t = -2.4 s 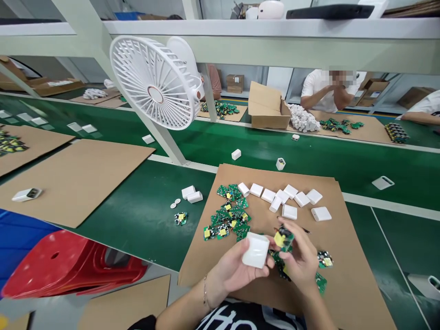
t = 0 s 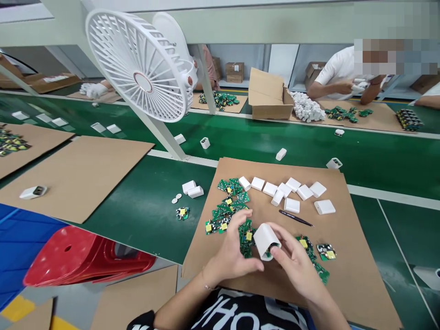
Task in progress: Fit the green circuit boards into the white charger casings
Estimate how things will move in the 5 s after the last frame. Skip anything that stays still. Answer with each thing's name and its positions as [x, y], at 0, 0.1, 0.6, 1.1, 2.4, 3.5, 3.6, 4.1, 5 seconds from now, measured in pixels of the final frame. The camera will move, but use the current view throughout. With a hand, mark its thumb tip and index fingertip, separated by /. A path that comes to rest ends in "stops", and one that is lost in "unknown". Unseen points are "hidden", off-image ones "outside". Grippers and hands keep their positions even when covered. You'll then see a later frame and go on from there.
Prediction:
white charger casing: [266, 241] [271, 242] [250, 177] [258, 146] outside stops
white charger casing: [280, 154] [280, 154] [294, 155] [296, 155] [218, 221] [243, 242] [243, 241] [245, 246] [249, 249]
green circuit board: [272, 249] [275, 240] hidden hidden hidden hidden hidden hidden hidden
green circuit board: hidden hidden hidden hidden [261, 196] [259, 236] [258, 236] [257, 244] [264, 247]
left hand: [265, 264]/[261, 225] [265, 259]/[275, 244] [238, 174]/[250, 174] [255, 155]/[253, 145] [229, 230]/[226, 210] [242, 228]/[251, 242] [241, 229]/[251, 241] [240, 225]/[259, 236] [246, 229]/[262, 240]
right hand: [269, 244]/[258, 224] [270, 240]/[258, 223] [290, 151]/[293, 149] [290, 156]/[294, 148] [261, 202]/[252, 190] [257, 234]/[257, 228] [256, 234]/[255, 230] [263, 250]/[250, 232] [268, 258]/[262, 243]

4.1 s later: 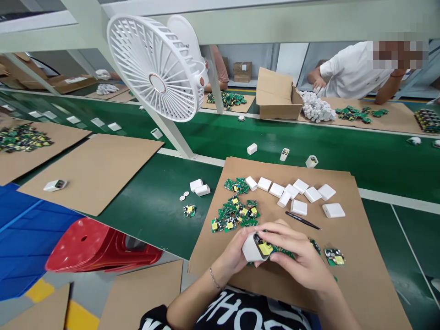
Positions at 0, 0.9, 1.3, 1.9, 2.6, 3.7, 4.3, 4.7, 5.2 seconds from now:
white charger casing: [253, 247] [257, 250] [261, 246] [265, 244] [267, 240] [279, 194] [268, 170] [272, 149] [330, 163]
white charger casing: [252, 148] [252, 148] [252, 148] [252, 148] [252, 148] hidden [313, 185] [311, 233] [251, 206]
green circuit board: [265, 246] [271, 249] [276, 246] [278, 248] [279, 244] hidden hidden hidden hidden
left hand: [247, 226]/[266, 237] [253, 230]/[268, 242] [258, 225]/[272, 239] [260, 226]/[270, 238] [264, 223]/[271, 241] [263, 200]/[265, 189] [258, 164]/[264, 163] [282, 143]/[280, 139] [257, 218]/[259, 192]
right hand: [270, 252]/[258, 233] [276, 261]/[270, 245] [280, 255]/[273, 239] [281, 260]/[278, 243] [281, 254]/[279, 236] unknown

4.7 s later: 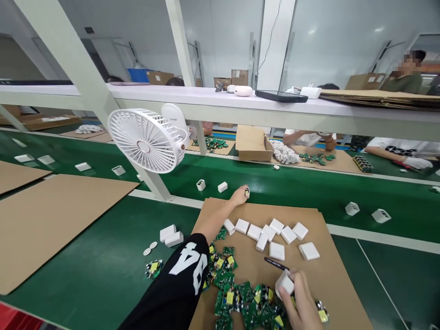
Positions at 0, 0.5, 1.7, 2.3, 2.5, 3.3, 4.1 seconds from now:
white charger casing: [246, 192] [369, 215] stops
white charger casing: [285, 285] [222, 260] [213, 321] [228, 323] [227, 327] outside outside
green circuit board: hidden hidden [263, 302] [264, 321] [260, 318] outside outside
left hand: [256, 185]/[255, 181] [231, 272]/[234, 240] [223, 322]/[236, 281] [234, 269]/[241, 301] [234, 276]/[240, 304] [225, 289]/[233, 318] [228, 283]/[238, 315]
right hand: [282, 283]/[283, 276] [243, 246]/[237, 240] [265, 312]/[267, 282] outside/[269, 297] outside/[260, 296] outside/[251, 314] outside/[257, 312]

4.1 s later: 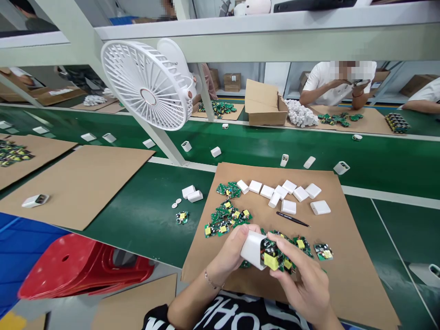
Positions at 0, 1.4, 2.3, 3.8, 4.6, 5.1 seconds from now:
white charger casing: [254, 249] [258, 170] [362, 166] stops
white charger casing: [309, 162] [335, 165] hidden [266, 213] stops
white charger casing: [216, 152] [216, 152] hidden [239, 220] [256, 236] [256, 242]
green circuit board: hidden hidden hidden [260, 235] [279, 243] [274, 247]
left hand: [247, 222]/[256, 246] [245, 170]/[257, 173] [269, 154]/[266, 147] [249, 228]/[250, 213] [259, 247]/[259, 224] [259, 249]/[265, 231]
right hand: [275, 265]/[275, 241] [332, 160]/[336, 156] unknown

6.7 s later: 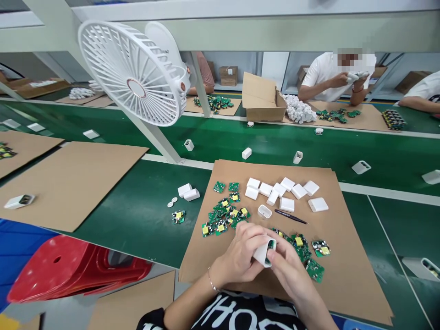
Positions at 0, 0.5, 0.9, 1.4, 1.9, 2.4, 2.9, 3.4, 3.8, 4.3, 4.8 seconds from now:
white charger casing: [265, 250] [246, 215] [246, 200] [250, 134] [265, 138] stops
white charger casing: [246, 153] [246, 153] [246, 153] [246, 153] [287, 144] [320, 127] [228, 256] [267, 269] [262, 265] [250, 259] [254, 259]
green circuit board: hidden hidden hidden hidden hidden hidden [278, 235] [280, 238] [298, 260] [277, 256] [276, 256]
left hand: [265, 255]/[271, 242] [242, 207]/[248, 206] [239, 197]/[244, 198] [252, 145]/[250, 140] [278, 153]/[274, 147] [288, 161]/[289, 155] [223, 253]/[235, 237] [263, 260]/[275, 243] [261, 272]/[272, 238] [246, 227]/[256, 245] [248, 228]/[258, 245]
right hand: [268, 252]/[256, 230] [311, 239]/[284, 211] [303, 231]/[284, 221] [266, 219]/[265, 209] [278, 205]/[276, 199] [301, 214]/[297, 215] [277, 235]/[272, 232] [283, 240]/[277, 226] [304, 272]/[305, 240] [276, 271]/[280, 239] [275, 270]/[276, 241]

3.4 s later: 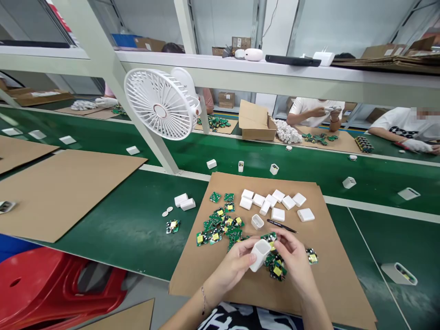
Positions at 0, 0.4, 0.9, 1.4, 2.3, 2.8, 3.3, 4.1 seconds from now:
white charger casing: [259, 255] [255, 251] [244, 246] [247, 246] [249, 248] [249, 252] [252, 252] [251, 166]
white charger casing: [211, 164] [211, 164] [211, 164] [211, 164] [211, 164] [211, 164] [211, 164] [279, 174]
green circuit board: [271, 241] [285, 252] [267, 250] [267, 252] [267, 257] [266, 263] [257, 275] hidden
left hand: [256, 257]/[266, 245] [254, 264]/[264, 237] [242, 227]/[250, 246] [243, 228]/[251, 246] [243, 231]/[251, 252] [243, 236]/[251, 258] [246, 241]/[257, 253] [233, 181]/[244, 180]
right hand: [273, 241]/[268, 232] [290, 261]/[290, 235] [267, 263]/[270, 234] [267, 265]/[267, 238] [266, 271]/[267, 241] [268, 281]/[268, 245] [249, 276]/[245, 241] [276, 174]/[278, 169]

